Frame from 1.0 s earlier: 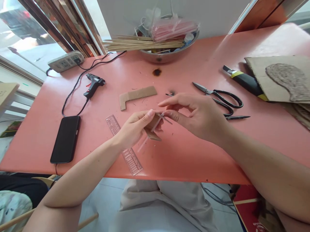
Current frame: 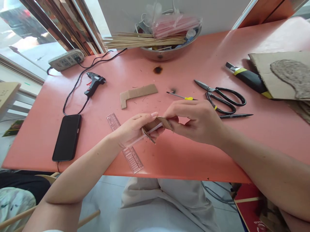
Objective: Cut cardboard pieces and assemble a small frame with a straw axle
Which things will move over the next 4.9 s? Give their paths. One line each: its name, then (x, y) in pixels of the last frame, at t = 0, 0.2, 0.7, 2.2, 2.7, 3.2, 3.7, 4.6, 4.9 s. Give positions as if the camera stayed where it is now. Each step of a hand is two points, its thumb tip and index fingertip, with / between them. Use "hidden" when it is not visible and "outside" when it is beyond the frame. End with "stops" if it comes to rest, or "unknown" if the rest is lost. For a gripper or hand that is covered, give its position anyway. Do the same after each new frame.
small folded cardboard frame: (155, 126) (154, 119) (155, 108) (150, 99) (153, 109) (157, 115) (156, 115) (156, 117) (159, 116)
pink plastic straw axle: (143, 137) (152, 121) hidden (149, 102) (159, 110) (158, 115) (157, 112) (156, 115) (151, 116)
left hand: (170, 112)/(164, 131) (157, 102)/(156, 109) (156, 110)/(156, 114) (146, 101)/(143, 109) (147, 113)/(153, 95) (149, 119)/(153, 113) (145, 115)/(145, 115) (140, 117)/(147, 119) (147, 118)/(145, 123)
right hand: (165, 117)/(165, 127) (167, 113)/(167, 118) (162, 111)/(159, 115) (152, 116)/(159, 125) (164, 113)/(176, 120) (158, 119)/(156, 114) (162, 118)/(155, 109) (164, 120)/(163, 116) (155, 120)/(148, 112)

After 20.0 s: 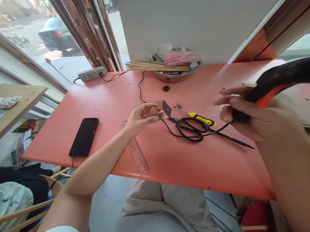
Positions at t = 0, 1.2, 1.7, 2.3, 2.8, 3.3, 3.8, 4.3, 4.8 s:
small folded cardboard frame: (162, 111) (161, 110) (161, 110) (161, 110) (162, 110) (161, 110) (162, 114) (158, 115) (158, 119)
pink plastic straw axle: (162, 111) (164, 110) (164, 110) (164, 110) (165, 111) (164, 110) (162, 114) (157, 115) (160, 118)
black hot glue gun: (276, 82) (214, 116) (213, 117) (214, 117) (214, 116) (213, 117) (220, 109) (203, 125) (200, 130)
left hand: (161, 118)/(157, 108) (160, 117)/(156, 105) (160, 117)/(156, 106) (160, 117)/(156, 105) (161, 118)/(158, 106) (160, 117)/(156, 104) (162, 120)/(158, 104) (162, 119)/(157, 103) (167, 123)/(163, 107)
right hand: (211, 105)/(222, 96) (198, 120)/(197, 137) (198, 122)/(195, 137) (198, 122)/(201, 141) (198, 121)/(200, 140) (197, 123)/(198, 140) (212, 114)/(198, 126) (187, 127)/(191, 140) (180, 135)/(188, 144)

